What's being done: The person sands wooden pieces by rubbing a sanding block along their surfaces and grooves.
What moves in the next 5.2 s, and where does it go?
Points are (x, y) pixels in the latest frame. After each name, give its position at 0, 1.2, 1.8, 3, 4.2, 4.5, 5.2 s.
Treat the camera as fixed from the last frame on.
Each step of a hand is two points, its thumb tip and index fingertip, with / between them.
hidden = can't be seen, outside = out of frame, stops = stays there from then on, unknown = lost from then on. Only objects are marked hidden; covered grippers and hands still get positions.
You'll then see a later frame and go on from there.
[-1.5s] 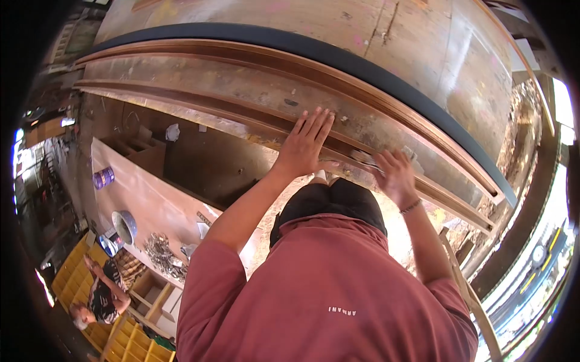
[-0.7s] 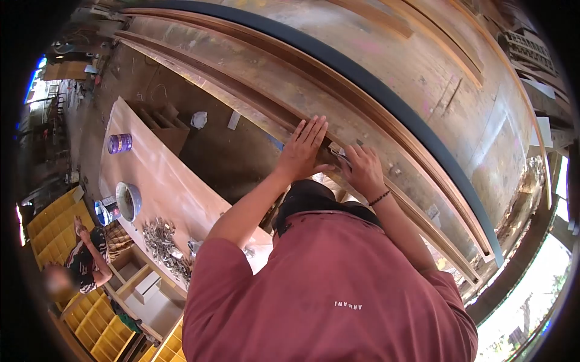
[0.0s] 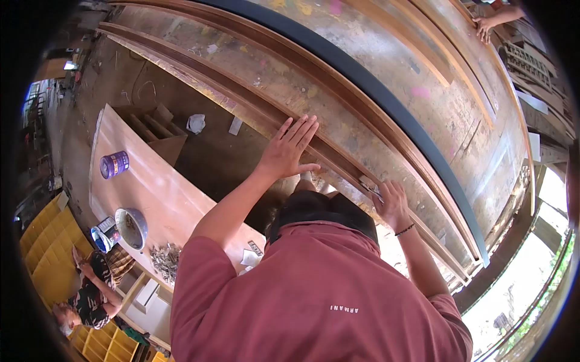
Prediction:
sanding block: (372, 187) (246, 96) (253, 100) (169, 53) (137, 38) (149, 44) (127, 35)
left hand: (319, 167)/(316, 122) (240, 115)/(233, 70) (213, 102)/(208, 61) (156, 63)/(154, 33) (135, 49)/(132, 26) (125, 47)/(127, 26) (120, 43)/(119, 23)
right hand: (373, 194)/(379, 189) (250, 103)/(253, 92) (253, 108)/(252, 91) (170, 57)/(171, 46) (137, 42)/(140, 34) (148, 48)/(151, 40) (126, 38)/(129, 32)

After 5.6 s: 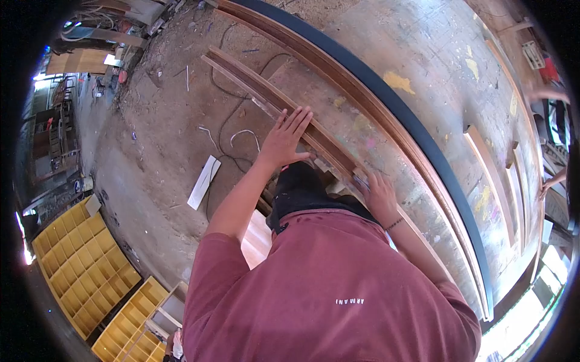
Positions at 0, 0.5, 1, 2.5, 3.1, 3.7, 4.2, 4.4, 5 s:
sanding block: (362, 181) (331, 150) (322, 142) (256, 87) (217, 57) (202, 50) (198, 47) (201, 30) (304, 127)
long grooved wooden piece: (402, 217) (402, 217) (402, 217) (346, 150) (328, 136) (325, 132) (312, 126) (288, 112) (337, 158)
left hand: (312, 157)/(310, 113) (272, 122)/(266, 79) (262, 115)/(267, 78) (212, 64)/(232, 56) (204, 59)/(229, 56) (203, 65)/(229, 61) (193, 59)/(217, 55) (206, 53)/(218, 60) (221, 62)/(221, 62)
right hand: (363, 189)/(367, 178) (332, 156)/(335, 144) (321, 146)/(326, 136) (256, 92)/(259, 82) (216, 64)/(221, 56) (202, 55)/(206, 46) (199, 49)/(202, 43) (199, 34)/(208, 26) (301, 118)/(323, 125)

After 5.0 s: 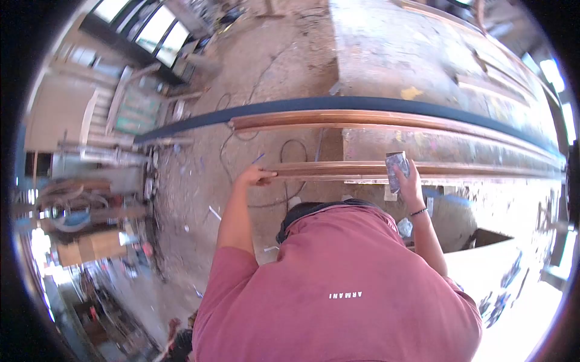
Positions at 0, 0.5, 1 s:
sanding block: (397, 170) (356, 208) (351, 233)
long grooved wooden piece: (430, 170) (416, 171) (416, 171)
left hand: (276, 175)/(272, 176) (270, 169)/(271, 155) (311, 190)/(327, 169)
right hand: (394, 165)/(404, 159) (351, 204)/(371, 202) (350, 229)/(359, 231)

